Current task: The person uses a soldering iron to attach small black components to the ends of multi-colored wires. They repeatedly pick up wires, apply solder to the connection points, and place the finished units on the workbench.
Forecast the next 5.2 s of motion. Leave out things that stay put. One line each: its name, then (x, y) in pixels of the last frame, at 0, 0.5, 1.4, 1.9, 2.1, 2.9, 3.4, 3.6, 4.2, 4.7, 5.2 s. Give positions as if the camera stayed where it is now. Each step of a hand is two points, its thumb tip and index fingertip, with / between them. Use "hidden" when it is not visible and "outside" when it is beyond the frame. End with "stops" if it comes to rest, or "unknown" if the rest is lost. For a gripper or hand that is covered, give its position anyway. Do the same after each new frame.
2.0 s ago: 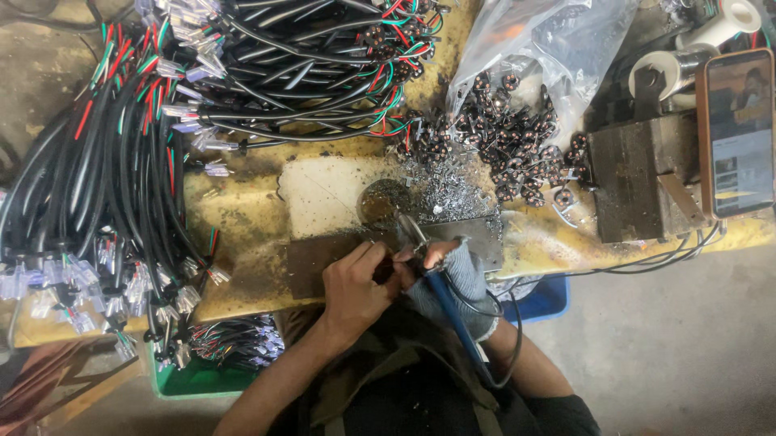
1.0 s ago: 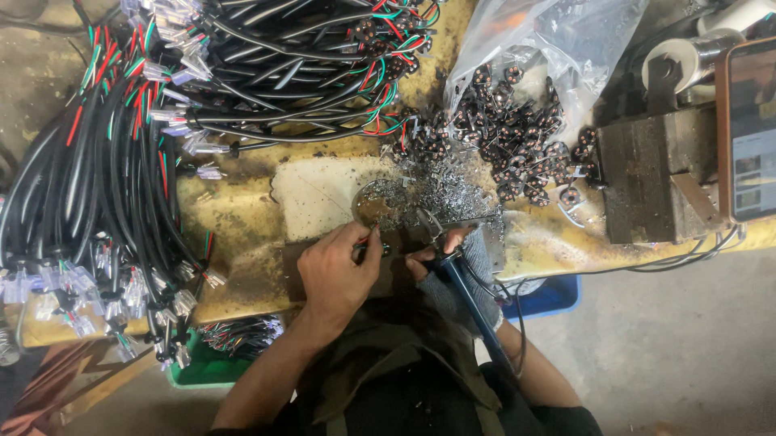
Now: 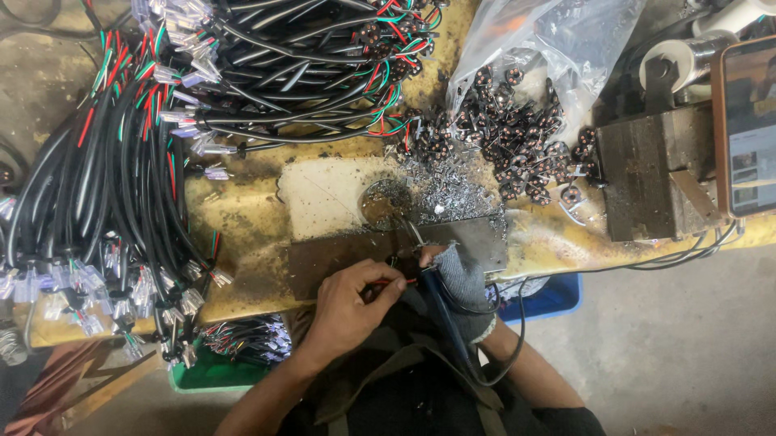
blue-handled soldering iron: (438, 303) (444, 293) (464, 334) (486, 316) (485, 319) (486, 322) (478, 335) (482, 327) (470, 324) (496, 191) (478, 276)
black cable with colored wires: (373, 288) (381, 280) (385, 283) (387, 282) (390, 280) stops
left hand: (401, 283)/(398, 278) (390, 275)/(385, 267) (399, 271)/(389, 275) (399, 270)/(388, 270) stops
right hand: (418, 272)/(423, 262) (431, 252)/(421, 261) (429, 296)/(438, 291) (444, 287)/(451, 283) (448, 287)/(453, 279) (444, 294)/(449, 286) (438, 301)/(443, 291) (448, 286)/(454, 280) (434, 288)/(449, 274) (494, 140)/(491, 154) (470, 253)/(460, 234)

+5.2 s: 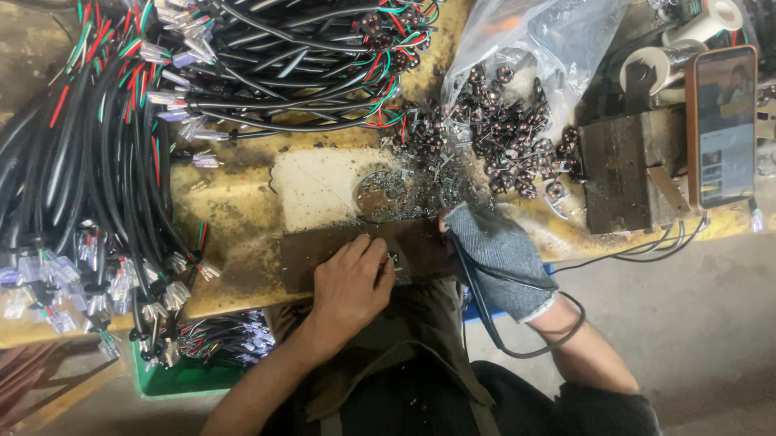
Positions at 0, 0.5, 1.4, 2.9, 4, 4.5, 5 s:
blue-handled soldering iron: (467, 269) (460, 288) (445, 288) (444, 287) (461, 276) (466, 277) (456, 286)
black cable with colored wires: (382, 270) (383, 272) (353, 281) hidden hidden hidden hidden
black cable with colored wires: hidden hidden hidden hidden (379, 275) (362, 273) (364, 254)
small round black component: (441, 223) (430, 226) (417, 254) (398, 248) stops
left hand: (391, 262)/(380, 259) (391, 264)/(380, 260) (370, 283)/(350, 266) (278, 271)/(276, 253) (398, 259)/(396, 260) (390, 265)/(384, 257) (378, 237)/(371, 235)
right hand: (459, 247)/(450, 228) (454, 237)/(442, 224) (404, 259)/(432, 244) (405, 252)/(428, 246) (402, 264)/(419, 251) (409, 263)/(437, 236) (406, 264)/(433, 248)

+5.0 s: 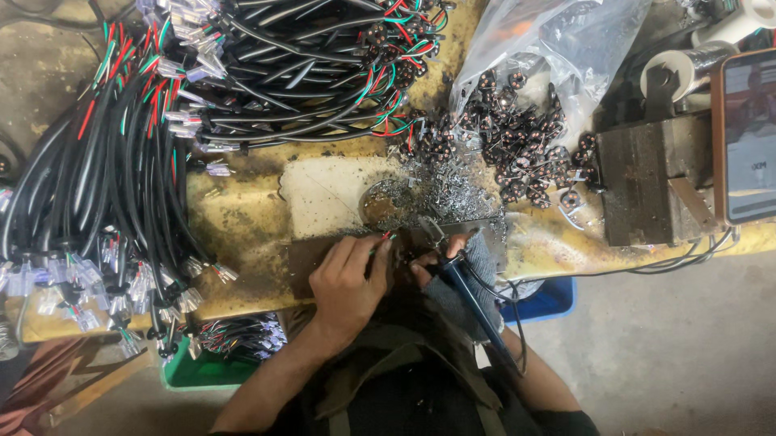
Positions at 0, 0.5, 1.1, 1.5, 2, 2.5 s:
blue-handled soldering iron: (468, 294) (448, 307) (456, 332) (481, 315) (481, 322) (485, 326)
black cable with colored wires: (372, 260) (371, 264) (379, 274) (386, 272) stops
left hand: (387, 244)/(380, 242) (395, 253)/(385, 249) (399, 263)/(394, 257) stops
right hand: (417, 271)/(445, 255) (439, 262)/(430, 264) (422, 293)/(420, 308) (448, 271)/(458, 267) (450, 286)/(458, 289) (448, 285)/(454, 283)

